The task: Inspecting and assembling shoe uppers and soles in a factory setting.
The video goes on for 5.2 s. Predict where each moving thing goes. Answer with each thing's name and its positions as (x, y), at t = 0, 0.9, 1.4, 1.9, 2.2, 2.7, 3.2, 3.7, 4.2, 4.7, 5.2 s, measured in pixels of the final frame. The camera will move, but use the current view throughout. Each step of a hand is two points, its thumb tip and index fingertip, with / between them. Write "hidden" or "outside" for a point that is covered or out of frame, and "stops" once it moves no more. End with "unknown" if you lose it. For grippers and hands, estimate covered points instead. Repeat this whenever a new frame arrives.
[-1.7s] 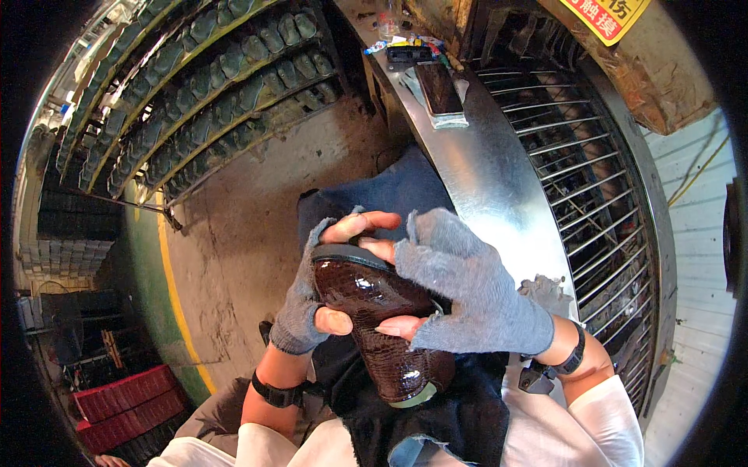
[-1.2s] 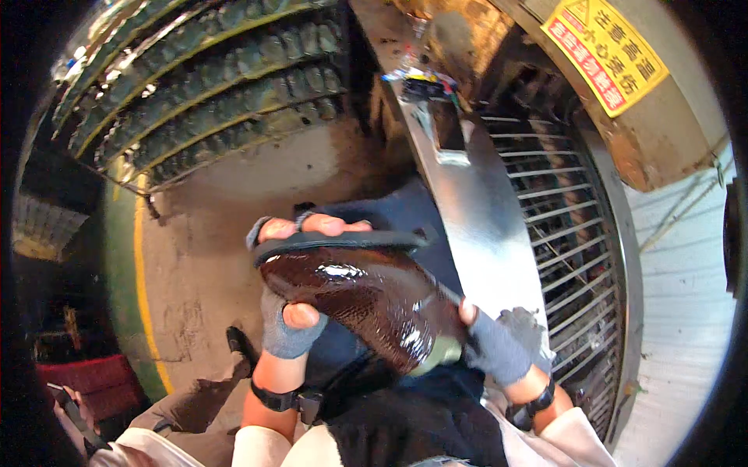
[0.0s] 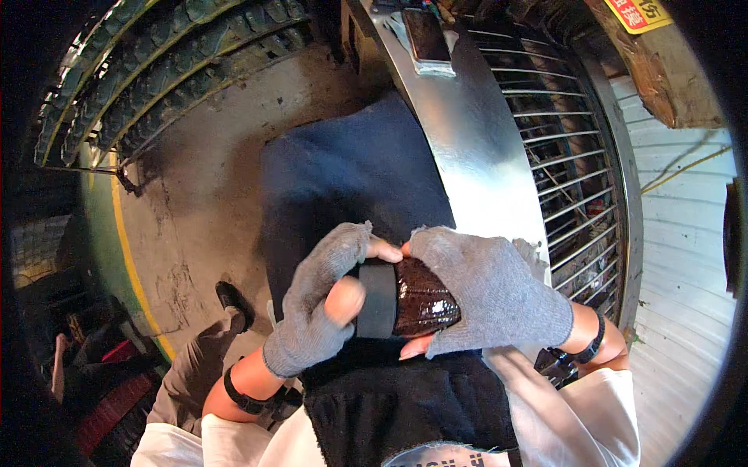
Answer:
glossy brown shoe with black sole on a green last: (411, 299) (395, 255) (335, 232) (347, 259) (361, 259) (357, 269) (328, 263) (365, 222) (382, 257) (365, 176) (337, 160)
left hand: (361, 286)/(382, 256) (310, 196)/(354, 217) (259, 206)/(339, 189) (271, 229)/(341, 201) (283, 247)/(355, 190) (295, 261)/(331, 208) (247, 256)/(317, 211) (251, 185)/(303, 126) (344, 211)/(308, 160) (337, 192)/(352, 179) (301, 162)/(352, 135)
right hand: (412, 358)/(416, 249) (463, 184)/(402, 206) (363, 398)/(337, 343) (355, 298)/(363, 175) (372, 309)/(394, 149) (348, 282)/(326, 161) (342, 294)/(362, 179) (399, 222)/(358, 197) (410, 277)/(387, 255) (386, 173)/(363, 173) (438, 171)/(391, 126)

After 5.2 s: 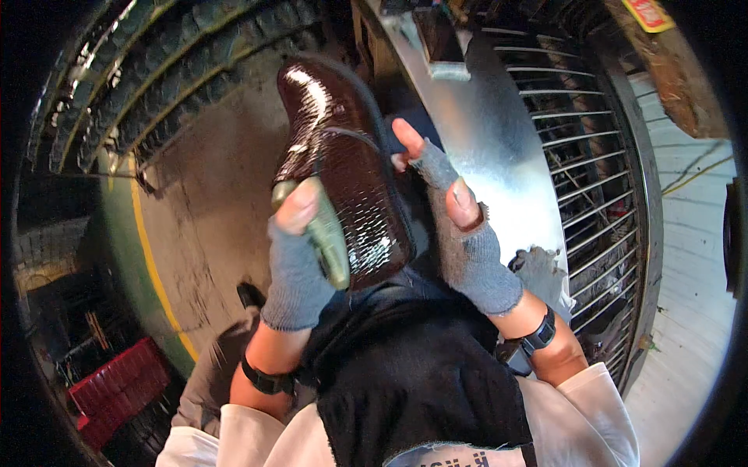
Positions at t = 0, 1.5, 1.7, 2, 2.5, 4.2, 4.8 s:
glossy brown shoe upper on a green last: hidden hidden hidden hidden hidden (524, 159) (432, 210)
black rubber shoe sole: hidden hidden hidden hidden (527, 146) (391, 223) (388, 241)
left hand: (306, 182)/(361, 147) (321, 209)/(333, 198) (245, 278)/(261, 263) (248, 256)/(247, 242) (475, 178)/(462, 121) (383, 190)/(366, 149) (388, 156)/(372, 129)
right hand: (446, 186)/(400, 137) (588, 184)/(602, 168) (520, 62)/(534, 48) (524, 31)/(531, 23) (509, 58)/(496, 96) (532, 187)/(536, 156) (466, 203)/(422, 215)

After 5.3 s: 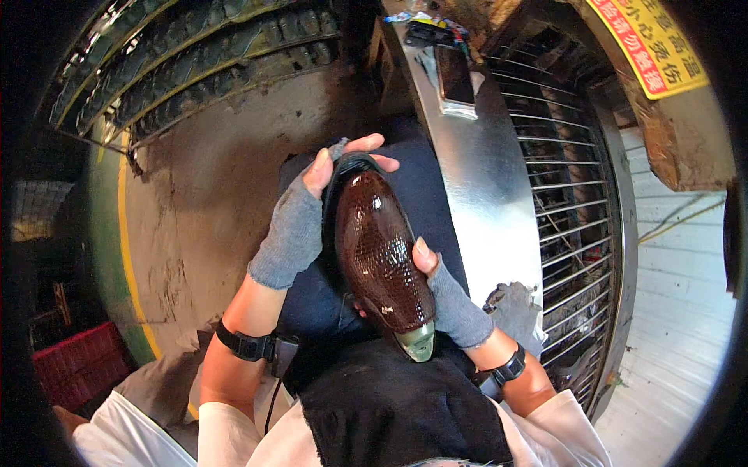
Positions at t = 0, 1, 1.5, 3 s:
glossy brown shoe upper on a green last: (380, 257) (362, 296) (440, 266) (433, 371)
black rubber shoe sole: (333, 228) (327, 233) (422, 238) (396, 373)
left hand: (316, 144)/(372, 136) (366, 316)/(354, 205) (303, 319)/(375, 198) (392, 308)/(414, 319)
right hand: (421, 239)/(370, 243) (402, 294)/(356, 279) (508, 239)/(483, 196) (416, 411)/(426, 326)

